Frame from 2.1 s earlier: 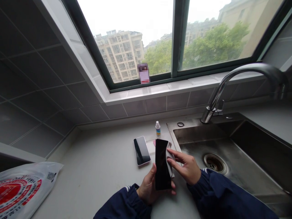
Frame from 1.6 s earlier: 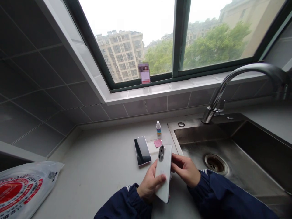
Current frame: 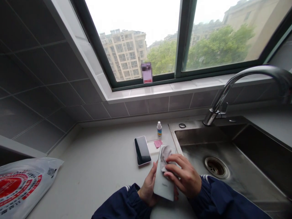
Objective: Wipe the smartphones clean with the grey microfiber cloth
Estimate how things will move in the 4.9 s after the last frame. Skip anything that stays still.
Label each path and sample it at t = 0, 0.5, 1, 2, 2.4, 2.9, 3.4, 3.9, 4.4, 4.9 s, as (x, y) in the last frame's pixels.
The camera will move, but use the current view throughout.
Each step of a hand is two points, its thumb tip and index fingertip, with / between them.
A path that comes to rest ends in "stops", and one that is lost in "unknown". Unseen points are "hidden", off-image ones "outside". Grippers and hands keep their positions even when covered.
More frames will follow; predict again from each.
white-backed smartphone: (165, 172) (165, 175) (163, 172) (167, 178) (164, 174) (159, 166) (159, 166) (160, 167) (162, 167) (160, 165)
grey microfiber cloth: (166, 159) (165, 161) (159, 169) (167, 168) (169, 166) (163, 176) (157, 185) (160, 188) stops
left hand: (155, 161)/(177, 173) (155, 162)/(178, 176) (154, 160)/(169, 158) (156, 168)/(166, 159) (150, 163)/(165, 156) (148, 159)/(159, 152) (144, 158)/(159, 153) (146, 161)/(163, 157) (146, 161)/(164, 159) (145, 160)/(161, 154)
right hand: (168, 172)/(166, 168) (168, 168)/(162, 155) (164, 180)/(155, 165) (171, 164)/(165, 150) (173, 160)/(167, 148) (165, 178)/(157, 166) (159, 194)/(150, 185) (161, 190)/(156, 192) (158, 193)/(153, 190) (164, 177)/(161, 173)

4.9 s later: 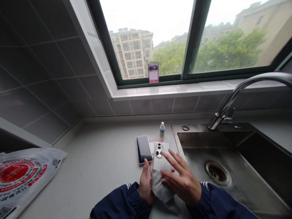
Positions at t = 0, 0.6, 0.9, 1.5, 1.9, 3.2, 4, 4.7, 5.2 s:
white-backed smartphone: (162, 165) (163, 168) (162, 167) (163, 168) (163, 169) (163, 169) (164, 171) stops
grey microfiber cloth: (163, 187) (167, 181) (163, 170) (161, 173) (166, 168) (159, 175) (171, 165) (176, 166) (161, 170)
left hand: (147, 159)/(163, 154) (151, 159)/(166, 155) (150, 158)/(164, 154) (150, 158)/(166, 161) (149, 158)/(165, 156) (148, 158)/(163, 159) unknown
right hand: (165, 177)/(163, 174) (173, 166)/(170, 167) (168, 181)/(160, 174) (164, 187)/(155, 172) (166, 180)/(157, 169) (161, 193)/(150, 183) (172, 168)/(168, 151) (177, 162)/(171, 149) (167, 181)/(157, 172)

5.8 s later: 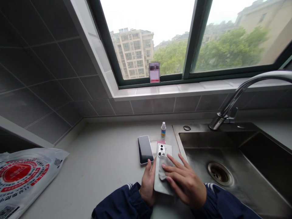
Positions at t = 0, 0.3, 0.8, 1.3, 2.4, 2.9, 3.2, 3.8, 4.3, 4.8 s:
white-backed smartphone: (164, 168) (165, 169) (166, 168) (167, 164) (165, 155) (160, 152) stops
grey microfiber cloth: (166, 170) (175, 163) (182, 166) (181, 189) (179, 180) (173, 174) (172, 171) (173, 168) (177, 169) (178, 167)
left hand: (150, 158)/(165, 153) (155, 163)/(171, 160) (157, 164)/(163, 154) (167, 173)/(163, 154) (169, 178)/(166, 167) (167, 186)/(168, 185) (168, 188)/(169, 188) (164, 181)/(168, 182) (150, 155)/(142, 142) (146, 151)/(132, 138)
right hand: (171, 178)/(165, 177) (178, 163)/(173, 159) (183, 154)/(183, 158) (172, 170)/(165, 162) (169, 157)/(166, 158) (161, 154)/(160, 154) (162, 155)/(166, 154) (165, 154)/(168, 152) (172, 155)/(172, 157) (176, 155)/(176, 152)

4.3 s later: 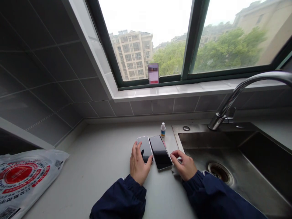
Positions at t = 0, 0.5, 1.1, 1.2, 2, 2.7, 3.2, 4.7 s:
smartphone with pale pink rim: (145, 150) (144, 151) (141, 147) (140, 146) (150, 162) (159, 177) (157, 175) (154, 169)
grey microfiber cloth: (176, 169) (178, 167) (177, 162) (177, 162) (178, 164) (177, 168) (174, 171) (179, 158)
left hand: (150, 155)/(142, 142) (146, 152)/(131, 139) (139, 146)/(131, 139) (139, 145)/(130, 139) (152, 156)/(157, 155) (162, 170)/(166, 168) (158, 167)/(163, 167) (156, 160)/(162, 155)
right hand: (171, 155)/(171, 157) (176, 156)/(175, 152) (178, 158)/(176, 147) (178, 157)/(177, 148) (178, 154)/(177, 151) (175, 158)/(174, 157) (175, 157)/(173, 153) (181, 151)/(179, 149)

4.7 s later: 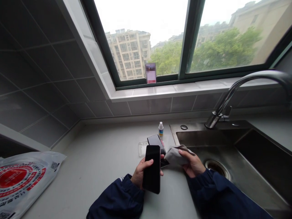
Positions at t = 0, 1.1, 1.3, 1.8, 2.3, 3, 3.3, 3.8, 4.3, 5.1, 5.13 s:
smartphone with pale pink rim: (152, 168) (155, 175) (156, 174) (157, 179) (158, 182) (158, 182) (157, 181) (156, 178) stops
grey microfiber cloth: (177, 156) (158, 168) (157, 168) (161, 171) (160, 177) (162, 167) (162, 171) (156, 184) (162, 168) stops
left hand: (153, 159)/(160, 155) (144, 153)/(163, 153) (143, 153)/(163, 154) (146, 156)/(168, 160) (145, 155)/(168, 161) (146, 157)/(165, 155) (146, 156)/(166, 157) (142, 153)/(164, 154) (144, 155)/(162, 152) stops
right hand: (178, 150)/(176, 148) (165, 194)/(156, 166) (172, 214)/(157, 169) (157, 203)/(152, 167) (151, 216)/(147, 174) (158, 189)/(156, 160) (154, 200)/(153, 165) outside/(145, 187) (160, 191)/(154, 166) (162, 184)/(155, 163) (162, 183)/(156, 162)

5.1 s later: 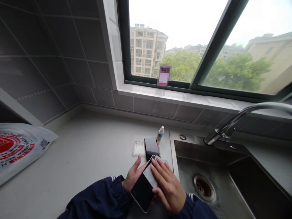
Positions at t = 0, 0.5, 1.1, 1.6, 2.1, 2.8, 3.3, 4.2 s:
grey microfiber cloth: (156, 172) (155, 173) (147, 190) (153, 178) (148, 185) (155, 174) stops
left hand: (142, 155)/(160, 157) (142, 155)/(160, 158) (140, 154)/(160, 160) (143, 156)/(162, 163) unknown
right hand: (153, 190)/(151, 166) (150, 194)/(149, 169) (139, 214)/(132, 198) (147, 209)/(144, 175) outside/(138, 181) (148, 201)/(146, 172) (147, 196)/(150, 168) (152, 188)/(152, 166)

